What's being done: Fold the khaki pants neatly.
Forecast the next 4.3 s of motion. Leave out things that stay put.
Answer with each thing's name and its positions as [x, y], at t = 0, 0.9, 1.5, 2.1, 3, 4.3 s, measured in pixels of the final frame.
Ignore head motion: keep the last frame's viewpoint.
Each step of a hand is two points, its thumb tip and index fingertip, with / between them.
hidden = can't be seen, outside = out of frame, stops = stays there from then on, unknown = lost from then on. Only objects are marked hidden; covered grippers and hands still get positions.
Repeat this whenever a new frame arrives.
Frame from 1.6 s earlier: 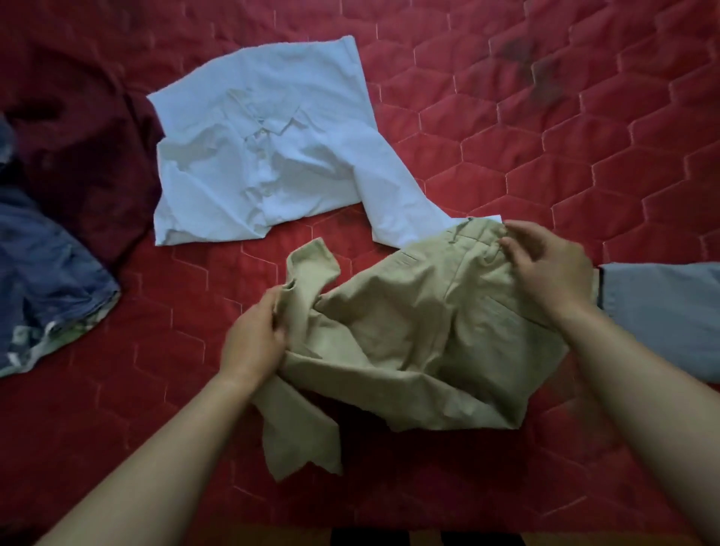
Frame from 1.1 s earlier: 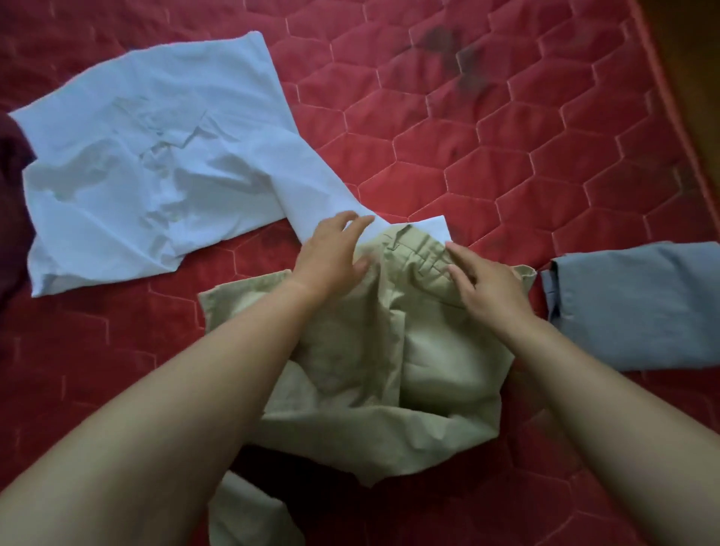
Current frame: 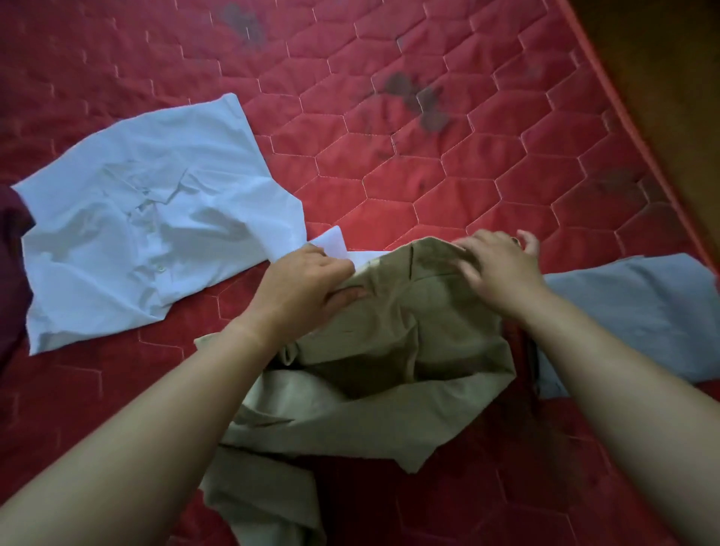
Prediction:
khaki pants: [377, 366] hidden hidden hidden [236, 238] [345, 251]

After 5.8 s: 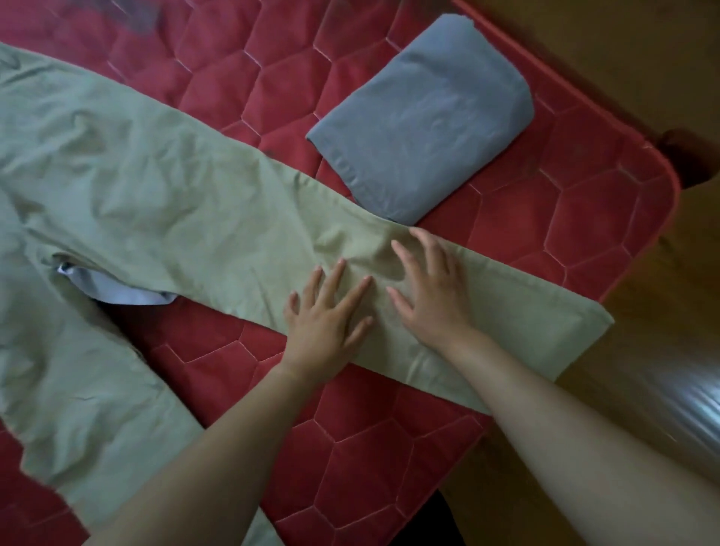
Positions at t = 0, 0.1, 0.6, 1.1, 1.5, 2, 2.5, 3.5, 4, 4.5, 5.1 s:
khaki pants: [202, 220] [185, 216] [132, 198] [86, 222] [109, 381] [83, 364] [37, 349] [96, 392] [91, 426] [112, 431] [78, 468]
left hand: [371, 320]/[367, 275] [346, 312]/[342, 266] [275, 149]/[255, 151] [196, 197]/[180, 182] outside outside outside [83, 458]/[78, 437] [127, 478]/[119, 482] [226, 388]/[218, 414] outside
right hand: [392, 289]/[400, 246] [405, 267]/[421, 231] [408, 264]/[408, 251] [379, 293]/[369, 284] [132, 390]/[132, 358] [10, 296]/[1, 243] outside [169, 385]/[170, 357] [276, 430]/[272, 417] [299, 376]/[297, 344] [243, 447]/[241, 409]

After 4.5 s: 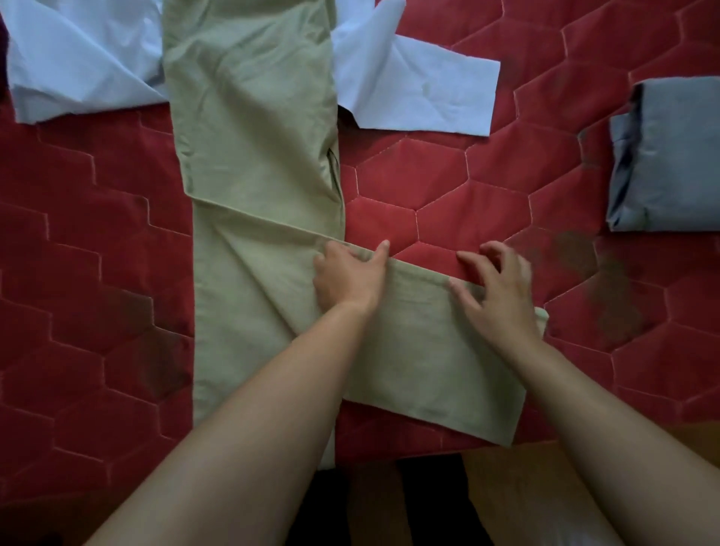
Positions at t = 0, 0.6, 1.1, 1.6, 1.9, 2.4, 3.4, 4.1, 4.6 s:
khaki pants: [276, 203] [257, 206] [241, 258] [212, 310] [200, 343] [249, 279] [266, 195] [275, 187] [177, 136]
left hand: [387, 241]/[356, 257] [256, 367]/[265, 359] [207, 400]/[191, 387] [219, 423]/[237, 418] outside [200, 363]/[186, 336] [197, 221]/[204, 228] [219, 213]/[185, 174] [98, 148]/[91, 136]
right hand: [451, 278]/[461, 253] [429, 288]/[432, 261] [326, 397]/[343, 353] [364, 391]/[388, 351] [317, 416]/[339, 370] [307, 350]/[333, 326] [318, 215]/[351, 205] [322, 192]/[367, 184] [291, 139]/[271, 115]

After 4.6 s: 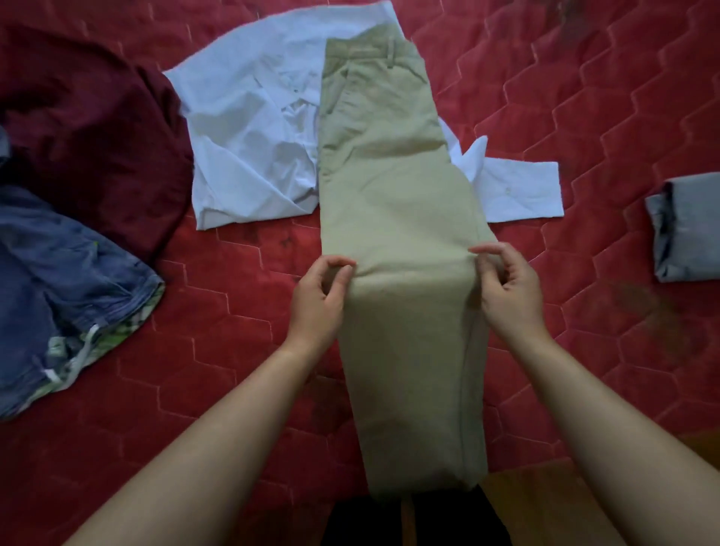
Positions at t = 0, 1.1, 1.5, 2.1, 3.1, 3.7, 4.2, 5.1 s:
khaki pants: [405, 259] [398, 205] [411, 172] [377, 180] [413, 53] [401, 124] [397, 155] [386, 164]
left hand: [349, 267]/[354, 263] [318, 167]/[294, 133] [352, 176]/[350, 97] [335, 148]/[316, 113] [261, 93]/[273, 62] [323, 6]/outside [350, 173]/[322, 164] [350, 155]/[325, 138]
right hand: [475, 256]/[470, 246] [503, 153]/[501, 128] [470, 122]/[487, 49] [409, 151]/[429, 110] [549, 91]/[566, 65] [440, 5]/outside [427, 160]/[461, 132] [422, 155]/[458, 125]

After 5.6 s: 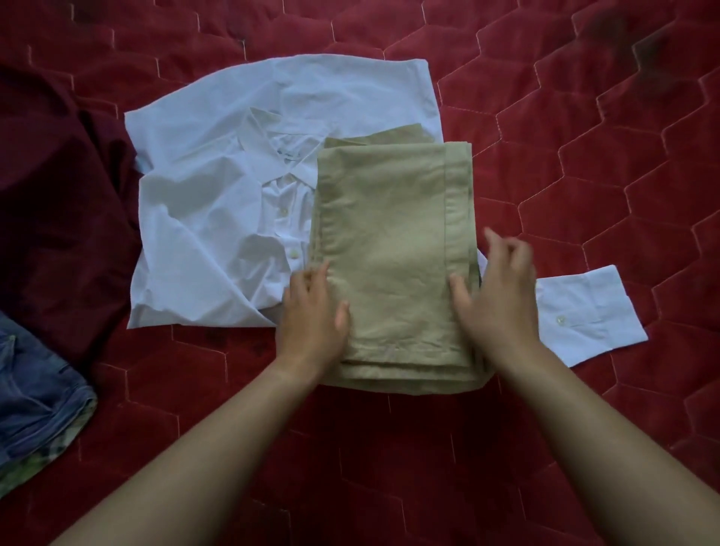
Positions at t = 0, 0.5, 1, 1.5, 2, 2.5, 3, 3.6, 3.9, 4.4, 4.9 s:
khaki pants: [394, 259] [397, 262] [392, 297] [366, 477] [342, 476] [343, 484] outside [288, 477] [322, 426] [320, 430] [320, 477]
left hand: [344, 296]/[324, 254] [359, 218]/[318, 174] [362, 353]/[322, 311] [331, 484]/[345, 485] outside/[336, 526] outside/[339, 536] outside [260, 412]/[252, 369] [324, 413]/[323, 368] [306, 404]/[256, 371] [285, 429]/[239, 392]
right hand: [453, 274]/[487, 228] [427, 220]/[469, 175] [442, 370]/[457, 326] [431, 474]/[448, 414] outside/[387, 493] outside/[383, 544] outside [329, 432]/[338, 376] [346, 399]/[355, 356] [375, 400]/[394, 357] [371, 425]/[386, 384]

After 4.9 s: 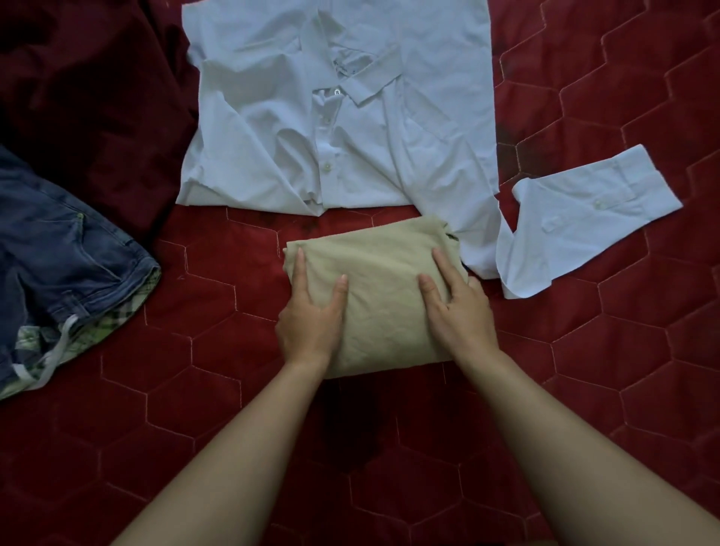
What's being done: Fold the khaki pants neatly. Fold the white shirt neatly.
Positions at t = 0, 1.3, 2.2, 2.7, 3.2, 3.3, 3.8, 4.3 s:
khaki pants: [382, 295] outside outside stops
white collared shirt: [343, 107] [343, 107] [343, 107] [343, 107] [355, 111] [357, 124] [357, 148] [360, 84]
left hand: [342, 274]/[298, 246] outside outside [386, 223]/[360, 195] [325, 206]/[317, 182] [335, 228]/[329, 202] [334, 77]/[318, 59] outside
right hand: [421, 273]/[433, 244] outside outside [439, 195]/[452, 160] [413, 231]/[414, 200] [429, 243]/[431, 222] [414, 132]/[434, 114] outside

